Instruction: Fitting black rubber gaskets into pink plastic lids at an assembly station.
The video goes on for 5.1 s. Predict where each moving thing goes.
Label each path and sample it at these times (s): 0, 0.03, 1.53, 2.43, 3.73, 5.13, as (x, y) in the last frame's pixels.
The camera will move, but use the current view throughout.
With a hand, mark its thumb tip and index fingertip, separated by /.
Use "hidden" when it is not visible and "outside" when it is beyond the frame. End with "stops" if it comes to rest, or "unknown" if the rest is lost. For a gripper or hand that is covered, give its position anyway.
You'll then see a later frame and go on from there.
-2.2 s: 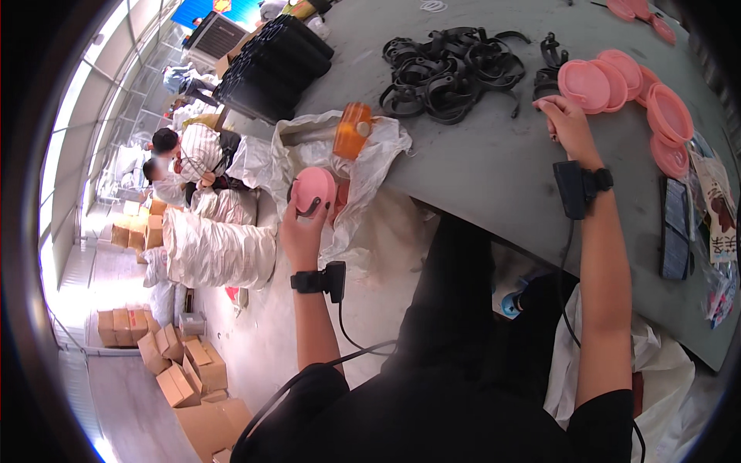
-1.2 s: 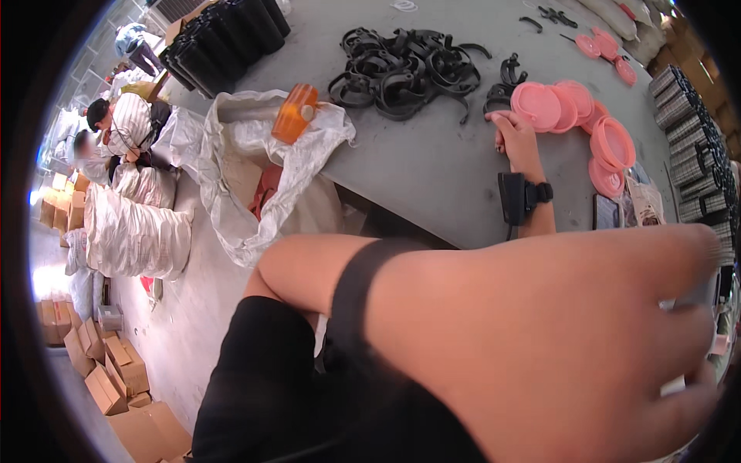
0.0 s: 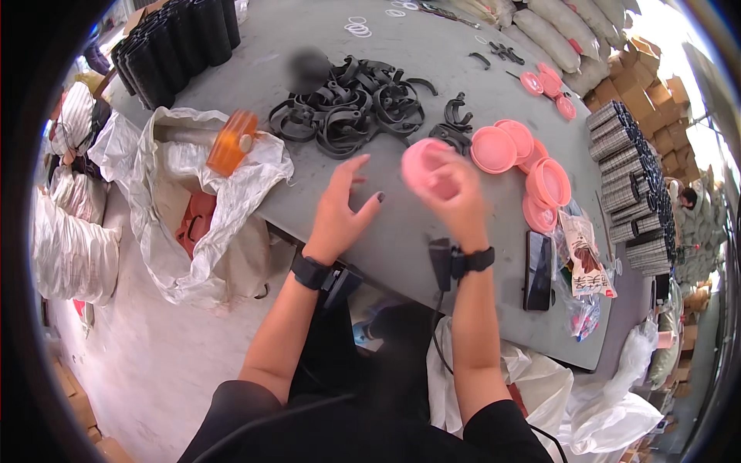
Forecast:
pink plastic lid: (428, 168) (415, 178) (402, 203) stops
black curved gasket strip: (449, 139) (449, 139) (462, 184) (415, 193) (431, 213) (425, 221)
left hand: (377, 194)/(373, 169) (379, 192)/(375, 165) (400, 229)/(386, 206) (399, 231)/(391, 206) (398, 227)/(395, 212) (401, 233)/(394, 198)
right hand: (425, 185)/(439, 177) (409, 196)/(422, 187) (461, 190)/(467, 184) (422, 232)/(421, 221) (429, 185)/(430, 180) (421, 190)/(414, 189)

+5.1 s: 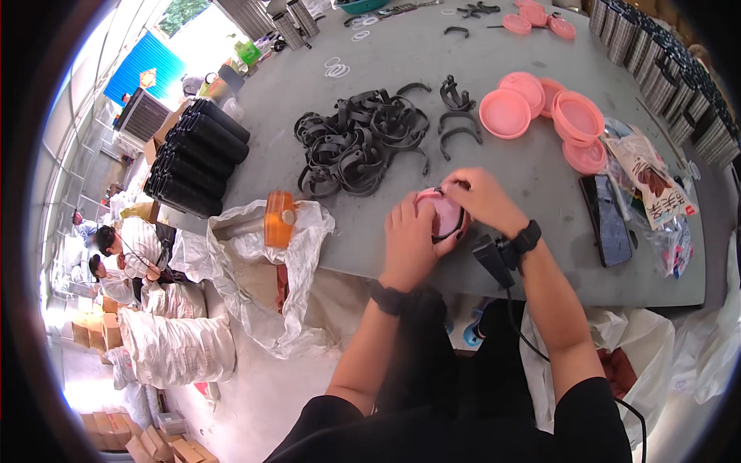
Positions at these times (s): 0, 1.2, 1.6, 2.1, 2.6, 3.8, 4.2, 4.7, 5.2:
pink plastic lid: (441, 214) (436, 216) (432, 229) (435, 227) (308, 256) hidden hidden hidden hidden
pink plastic lid: (505, 113) (505, 113) (505, 113) (505, 113) (505, 113) (448, 201) (454, 209) (459, 207) (466, 198)
black curved gasket strip: (460, 220) (451, 220) (427, 202) (419, 199) (277, 246) hidden hidden hidden hidden
black curved gasket strip: (459, 131) (459, 131) (459, 131) (459, 131) (459, 131) (459, 131) (459, 131) (490, 144) (502, 185)
left hand: (453, 236)/(432, 207) (453, 234)/(434, 219) (428, 225)/(419, 216) (409, 219)/(412, 197) (285, 265)/(279, 245) (445, 231)/(416, 184) (454, 241)/(439, 208) (457, 238)/(438, 210) (461, 243)/(446, 211)
right hand: (451, 190)/(447, 192) (462, 204)/(439, 194) (451, 213)/(434, 197) (449, 204)/(440, 201) (468, 174)/(462, 173) (467, 180)/(450, 189) (465, 149)/(456, 132) (479, 143)/(476, 136) (495, 186)/(495, 180)

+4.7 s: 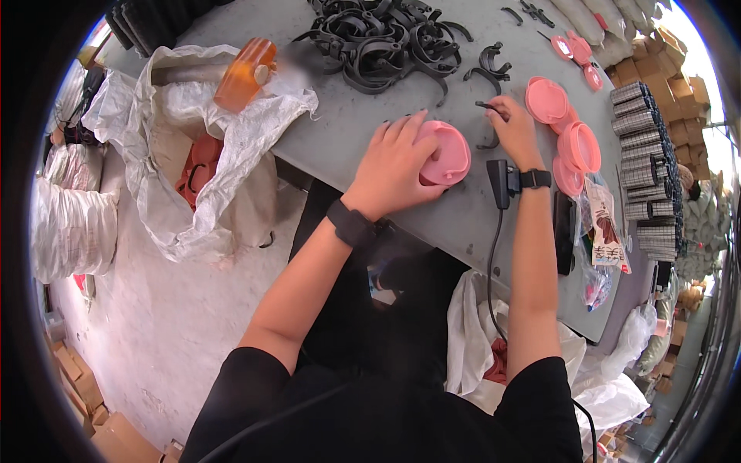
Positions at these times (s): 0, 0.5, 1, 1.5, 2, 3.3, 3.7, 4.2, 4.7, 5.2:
pink plastic lid: (441, 154) (451, 150) (448, 192) (451, 187) (452, 186) (455, 188) stops
black curved gasket strip: (497, 117) (495, 157) (490, 147) (485, 189) (479, 202) stops
left hand: (437, 183)/(437, 147) (442, 190)/(438, 151) (440, 182)/(435, 149) (431, 211)/(431, 182) (431, 213)/(436, 187) (432, 211)/(437, 192) (439, 214)/(440, 195) (440, 214)/(441, 193) (442, 208)/(442, 193) (439, 207)/(440, 192)
right hand: (489, 110)/(489, 103) (493, 155)/(490, 149) (489, 141)/(486, 136) (487, 174)/(484, 168) (481, 178)/(481, 173) (486, 189)/(484, 176) (487, 186)/(488, 173) (487, 182)/(488, 170) (484, 175)/(483, 161) (482, 176)/(483, 147)

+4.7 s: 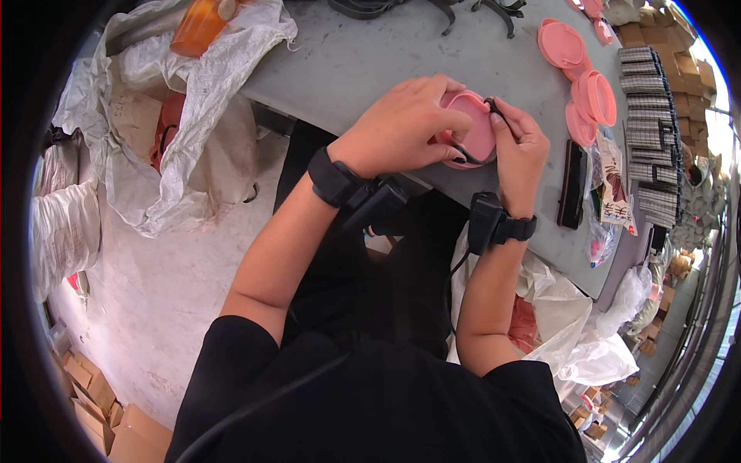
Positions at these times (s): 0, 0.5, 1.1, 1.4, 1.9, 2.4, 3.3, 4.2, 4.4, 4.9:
pink plastic lid: (467, 128) (466, 131) (472, 128) (463, 129) (458, 124) (446, 128) (438, 140) (136, 131) hidden hidden
black curved gasket strip: (491, 150) (490, 152) (496, 134) (489, 133) (477, 131) (464, 127) (432, 105) (109, 136) hidden hidden
black curved gasket strip: (498, 7) (498, 7) (498, 7) (498, 7) (498, 7) (498, 7) (498, 7) (498, 7) (501, 13) (578, 106)
left hand: (449, 151)/(451, 134) (445, 150)/(448, 133) (478, 160)/(463, 128) (472, 161)/(455, 144) (465, 151)/(449, 141) (449, 137)/(434, 142) (415, 120)/(428, 91) (106, 151)/(97, 131) (129, 109)/(116, 90) (574, 36)/(585, 19)
right hand: (496, 116)/(495, 101) (495, 118)/(497, 85) (509, 131)/(498, 109) (485, 148)/(488, 111) (478, 148)/(498, 104) (472, 143)/(493, 101) (468, 145)/(477, 107) (496, 37)/(496, 21) (495, 42)/(495, 33) (545, 90)/(545, 88)

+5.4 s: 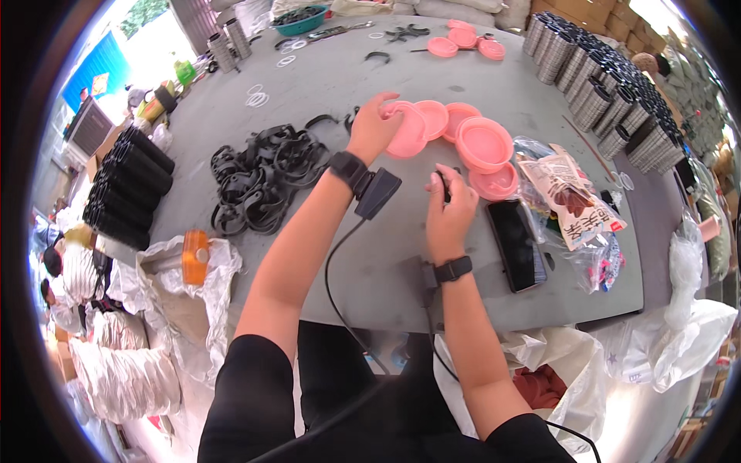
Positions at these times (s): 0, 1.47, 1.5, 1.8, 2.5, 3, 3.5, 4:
pink plastic lid: (402, 128) (370, 231) (370, 231) (367, 234) (376, 241) stops
black curved gasket strip: (445, 185) (387, 228) (386, 229) (383, 223) (399, 243) (398, 240) (390, 260) (387, 239)
left hand: (402, 115)/(396, 98) (370, 263)/(358, 240) (370, 264)/(358, 240) (369, 263)/(355, 243) (371, 264)/(353, 248) (370, 266)/(356, 248) (393, 262)/(369, 236) (391, 257)/(368, 233)
right hand: (434, 179)/(437, 169) (382, 260)/(380, 245) (382, 260)/(380, 244) (379, 259)/(378, 248) (385, 211)/(388, 204) (380, 219)/(376, 208) (367, 216)/(359, 216) (387, 201)/(372, 191)

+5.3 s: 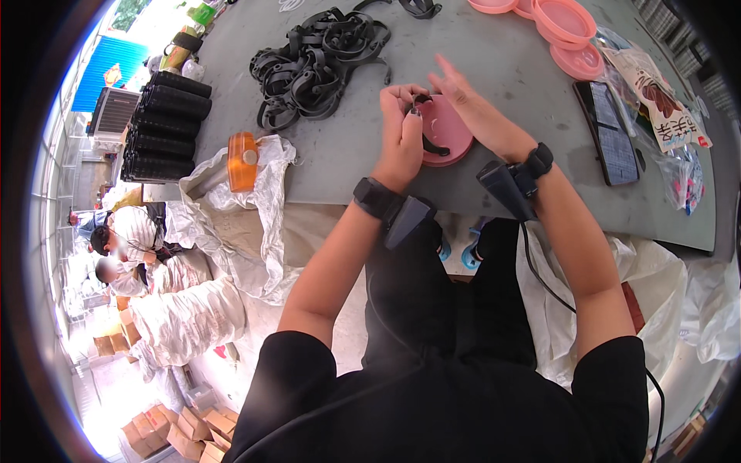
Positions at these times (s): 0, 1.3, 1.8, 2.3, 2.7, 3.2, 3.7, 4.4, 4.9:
pink plastic lid: (565, 19) (556, 13) (388, 108) (374, 126) stops
pink plastic lid: hidden (550, 23) (452, 77) (468, 74) stops
black curved gasket strip: (383, 65) (383, 65) (383, 65) (383, 65) (402, 72) (395, 89) (388, 95) (420, 99) (426, 99)
left hand: (419, 115)/(419, 87) (252, 222)/(214, 228) (416, 137)/(389, 104) (362, 130)/(348, 118) (400, 143)/(375, 118) (405, 150)/(384, 141) (403, 148)/(390, 135) stops
right hand: (449, 77)/(442, 64) (554, 31)/(565, 20) (468, 62)/(468, 66) (477, 50)/(482, 29) (408, 79)/(401, 71) (416, 141)/(406, 133) (413, 139)/(399, 130) (393, 99)/(392, 92) (390, 87)/(396, 82)

